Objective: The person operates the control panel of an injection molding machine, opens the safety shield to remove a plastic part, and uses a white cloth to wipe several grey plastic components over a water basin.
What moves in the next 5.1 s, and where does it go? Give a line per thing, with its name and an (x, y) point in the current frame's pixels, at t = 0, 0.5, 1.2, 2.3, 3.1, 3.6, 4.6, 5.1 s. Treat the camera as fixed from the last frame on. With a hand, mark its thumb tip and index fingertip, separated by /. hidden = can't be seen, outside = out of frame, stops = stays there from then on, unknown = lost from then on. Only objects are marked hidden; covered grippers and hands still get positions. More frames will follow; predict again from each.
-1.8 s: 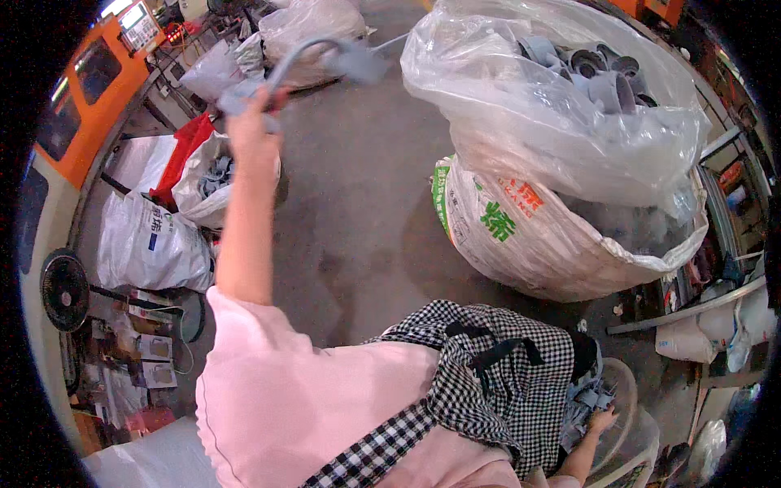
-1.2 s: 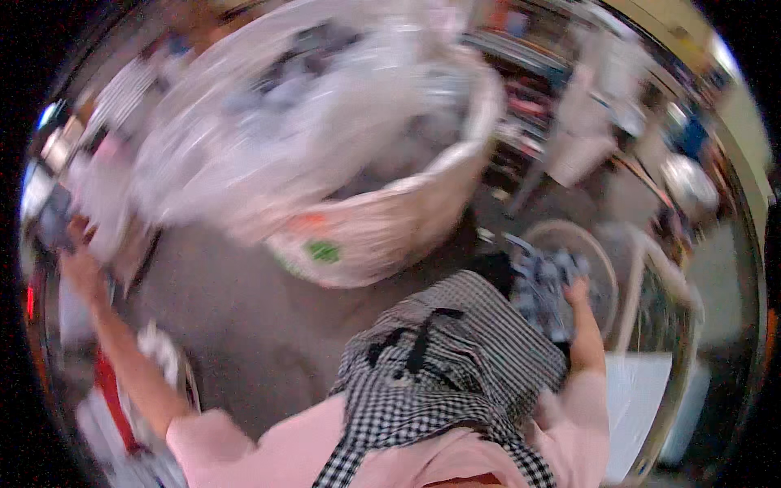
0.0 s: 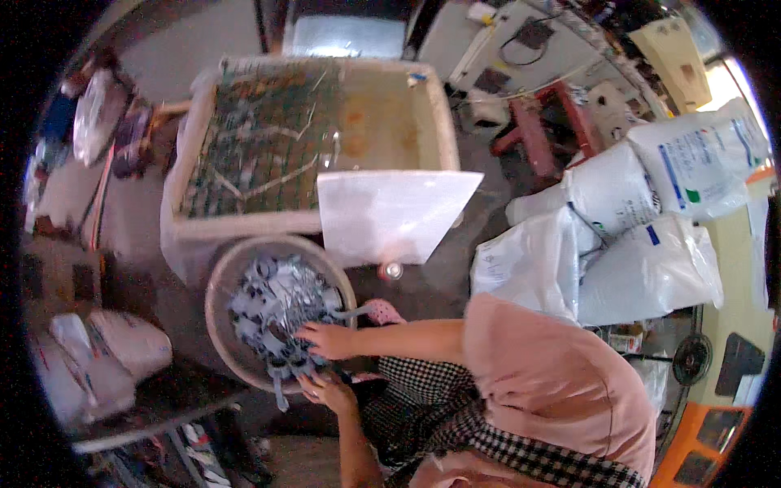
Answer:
long metal rod: (437, 172) (437, 172) (437, 172) (437, 172) (437, 172) (437, 172) (412, 182) (559, 87)
left hand: (327, 377)/(308, 376) (404, 272)/(381, 259) (446, 205)/(431, 206) (442, 284)/(439, 285) (453, 302)/(450, 311) (506, 304)/(504, 307) (513, 310)/(502, 318) (535, 128)/(530, 149)
right hand: (312, 349)/(297, 333) outside outside outside outside outside (466, 213)/(467, 212) (588, 131)/(602, 141)

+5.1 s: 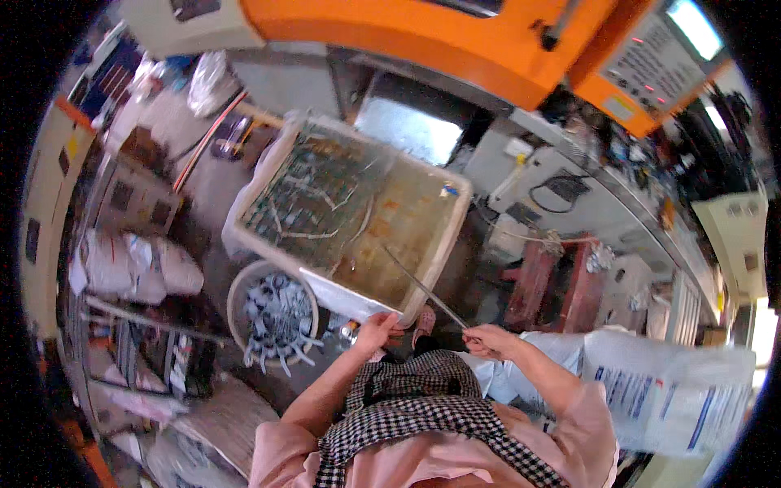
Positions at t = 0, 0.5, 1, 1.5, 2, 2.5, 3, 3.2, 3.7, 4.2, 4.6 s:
long metal rod: (430, 293) (333, 259) (361, 271) (403, 229) (402, 237) (422, 195) (421, 162) (421, 155) (421, 174) (450, 117) (457, 53)
orange sliding safety door with window: (421, 30) (421, 30) outside outside outside outside outside outside outside stops
left hand: (395, 314)/(397, 322) (328, 304)/(326, 305) (369, 357)/(364, 358) (390, 337)/(385, 342) (425, 343)/(422, 349) (431, 306)/(425, 311) (449, 265)/(445, 265) (447, 257)/(442, 258) (423, 301)/(420, 307) (428, 247)/(423, 248) (443, 126)/(436, 134)
right hand: (462, 330)/(470, 344) (454, 161)/(470, 136) (545, 8)/(554, 9) outside outside outside outside outside outside stops

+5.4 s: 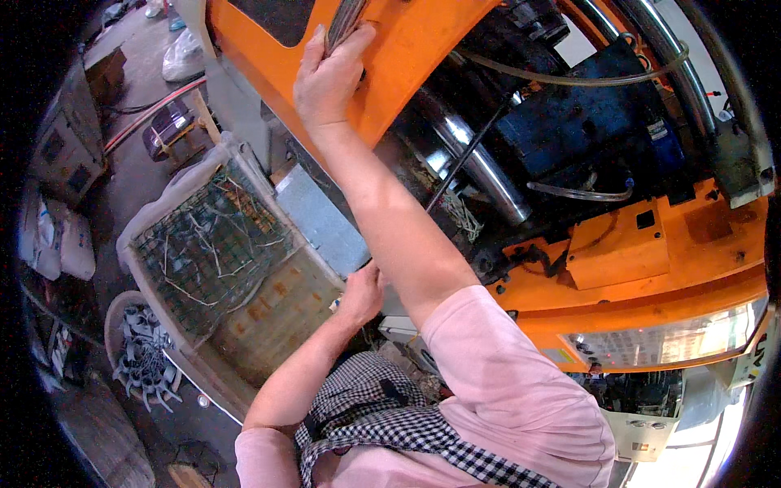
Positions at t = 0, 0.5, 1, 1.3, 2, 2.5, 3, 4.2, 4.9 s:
long metal rod: (437, 199) (452, 230) (475, 243) (476, 238) (443, 202) (434, 266) (458, 223) (456, 247) (441, 235)
orange sliding safety door with window: (330, 51) (327, 61) (326, 73) (324, 75) (322, 74) (331, 55) stops
left hand: (391, 273)/(389, 266) (453, 287)/(455, 269) (480, 283)/(486, 282) (470, 256)/(482, 263) (434, 223)/(440, 211) (451, 232)/(456, 240) (464, 200)/(467, 220) (464, 227)/(462, 253) (453, 215)/(449, 243)
right hand: (318, 30)/(346, 30) (316, 30)/(344, 27) (321, 23)/(349, 19) (316, 22)/(354, 12) (320, 22)/(353, 16) (413, 145)/(424, 137) (465, 168)/(474, 156) (457, 190)/(473, 175) (449, 180)/(467, 160)

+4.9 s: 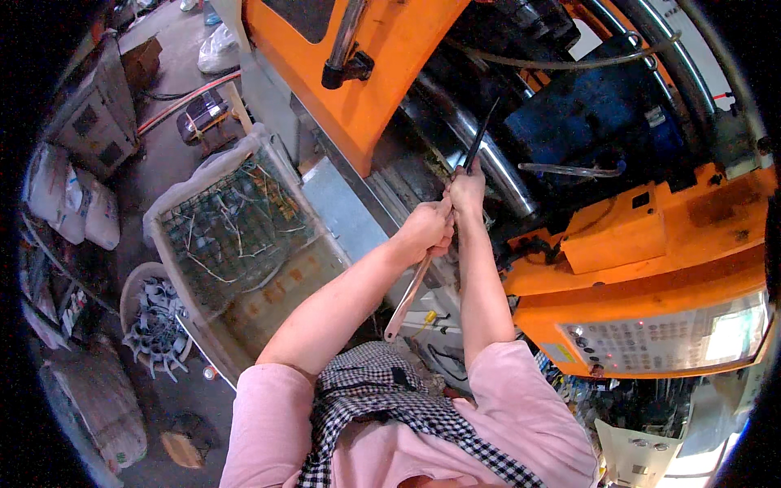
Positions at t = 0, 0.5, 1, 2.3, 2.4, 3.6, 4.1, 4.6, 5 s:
long metal rod: (444, 217) (416, 216) (400, 221) (383, 243) (375, 247) (212, 391) (137, 418) (158, 386) (168, 378)
grey plastic jug top with spout and handle: hidden (505, 88) (498, 96) (479, 115) (474, 118) (266, 316) (346, 198) (346, 208) (232, 240)
left hand: (453, 195)/(448, 221) (417, 212)/(413, 236) (389, 232)/(386, 256) (311, 345)/(309, 365) (303, 352)/(302, 371) outside outside (211, 464)/(220, 464) (211, 446)/(221, 447)
right hand: (456, 168)/(474, 152) (426, 177)/(454, 166) (428, 178)/(439, 172) (455, 145)/(493, 136) (448, 153)/(489, 140) (301, 234)/(302, 217) (344, 220)/(279, 193) (331, 247)/(269, 218) (244, 279)/(239, 248)

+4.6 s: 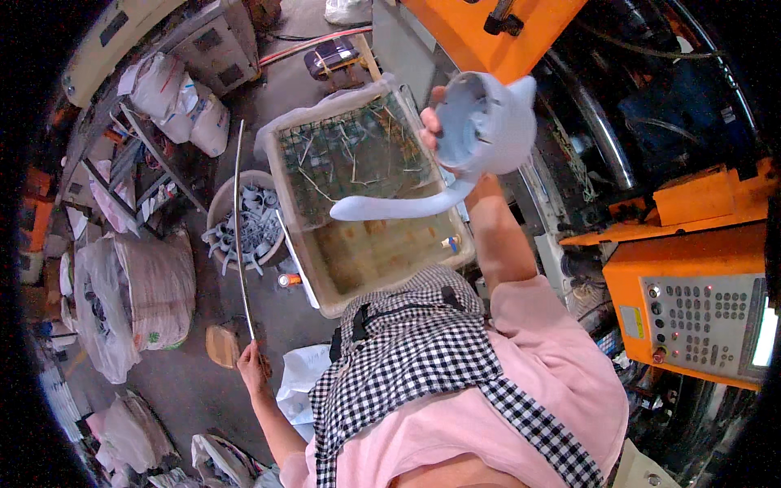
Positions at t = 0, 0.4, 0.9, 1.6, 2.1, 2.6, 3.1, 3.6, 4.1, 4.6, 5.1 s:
long metal rod: (238, 250) (254, 242) (263, 239) (291, 201) (292, 233) (288, 234) (287, 184) (291, 181) (276, 211) (245, 242) (262, 227)
grey plastic jug top with spout and handle: (482, 126) (377, 121) (360, 135) (330, 181) (328, 186) (324, 183) (323, 171) (325, 166) (306, 190) (270, 215) (290, 208)
left hand: (253, 341)/(262, 344) (266, 319)/(274, 324) (279, 293)/(283, 298) (285, 193)/(307, 213) (290, 169)/(302, 211) (294, 182)/(301, 212) (297, 189)/(303, 207) (318, 189)/(320, 198) (305, 210)/(308, 226) (262, 237)/(273, 245) (284, 228)/(290, 235)
right hand: (482, 117)/(436, 89) (400, 126)/(396, 114) (372, 150)/(386, 126) (351, 153)/(338, 174) (339, 150)/(328, 169) (341, 158)/(334, 177) (345, 211)/(358, 162) (341, 205)/(331, 178) (325, 222)/(309, 199) (320, 188)/(314, 173) (305, 214)/(274, 171)

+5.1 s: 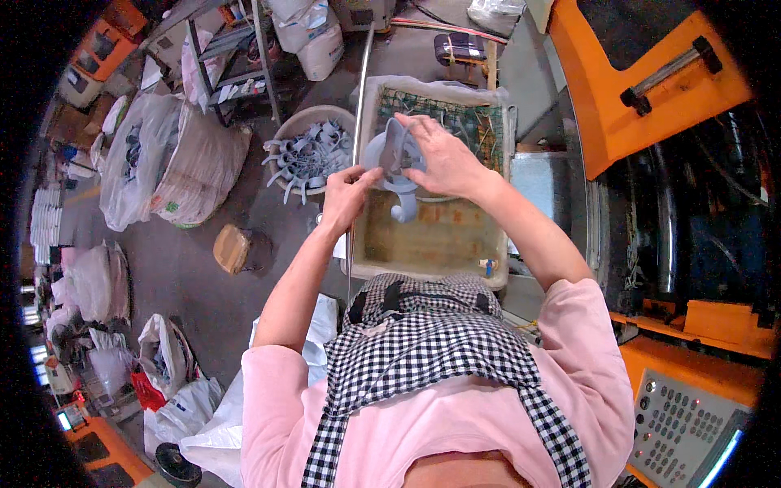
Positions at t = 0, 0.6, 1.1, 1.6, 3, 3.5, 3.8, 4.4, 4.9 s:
long metal rod: (355, 159) (371, 151) (351, 147) (343, 135) (330, 155) (323, 153) (327, 155) (337, 160) (342, 169)
grey plastic jug top with spout and handle: (395, 156) (410, 166) (391, 157) (388, 156) (369, 162) (374, 166) stops
left hand: (378, 171)/(376, 180) (398, 178)/(388, 181) (383, 167)/(371, 172) (387, 166)/(365, 157) (352, 173)/(356, 185) (366, 170)/(359, 182) (367, 170)/(363, 182) (359, 169)/(365, 181) (358, 165)/(366, 181)
right hand: (409, 168)/(405, 114) (420, 166)/(404, 139) (405, 171)/(404, 162) (402, 151)/(409, 146) (382, 177)/(393, 160) (386, 168)/(391, 143) (383, 166)/(389, 148) (401, 161)/(400, 143) (404, 195)/(397, 166)

